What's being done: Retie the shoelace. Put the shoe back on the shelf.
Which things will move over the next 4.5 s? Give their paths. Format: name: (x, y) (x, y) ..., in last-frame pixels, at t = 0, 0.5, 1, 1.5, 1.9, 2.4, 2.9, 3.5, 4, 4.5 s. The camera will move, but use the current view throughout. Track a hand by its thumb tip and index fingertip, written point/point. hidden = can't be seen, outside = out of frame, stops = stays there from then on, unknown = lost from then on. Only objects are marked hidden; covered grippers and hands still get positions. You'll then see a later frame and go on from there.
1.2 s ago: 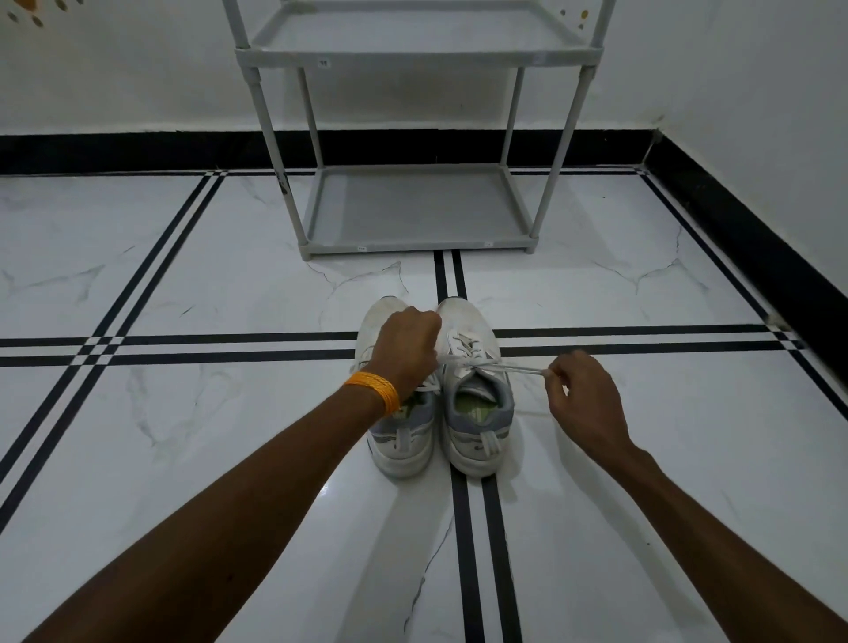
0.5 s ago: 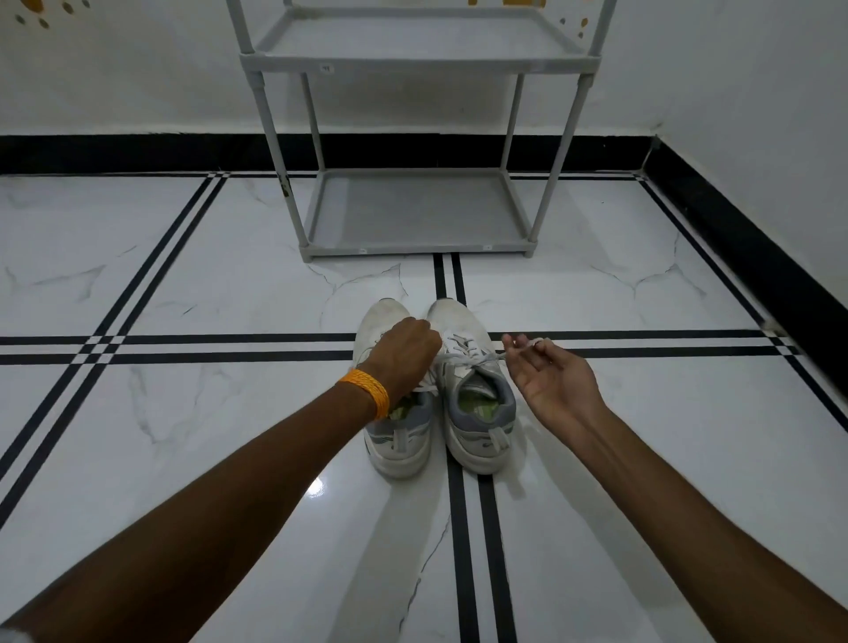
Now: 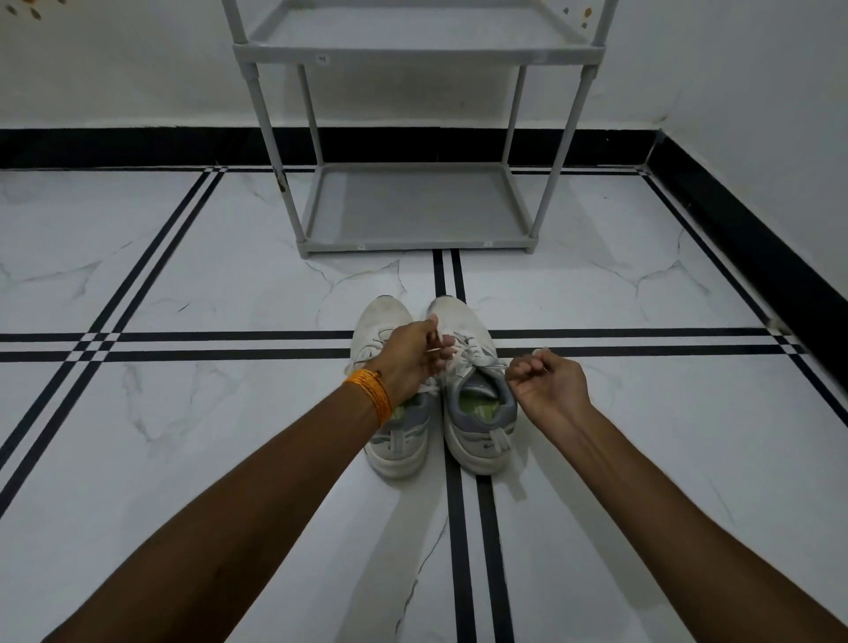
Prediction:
white and grey sneaker: (396, 411) (396, 411) (396, 411) (396, 411) (396, 411) (396, 411) (385, 357) (394, 8) outside outside
white and grey sneaker: (472, 383) (470, 389) (458, 389) (458, 389) (461, 389) (462, 392) (450, 360) (540, 52) outside outside
left hand: (433, 320)/(440, 336) (426, 338)/(429, 338) (449, 351)/(465, 331) (450, 350)/(442, 352) (448, 352)/(432, 367) (402, 355)/(391, 303) (368, 373)/(360, 362) (355, 34)/(354, 15) outside outside
right hand: (529, 354)/(540, 358) (532, 381)/(549, 378) (484, 352)/(495, 326) (482, 365)/(485, 368) (489, 386)/(488, 381) (473, 378)/(492, 348) (480, 368)/(478, 361) (636, 42)/(592, 53) outside outside

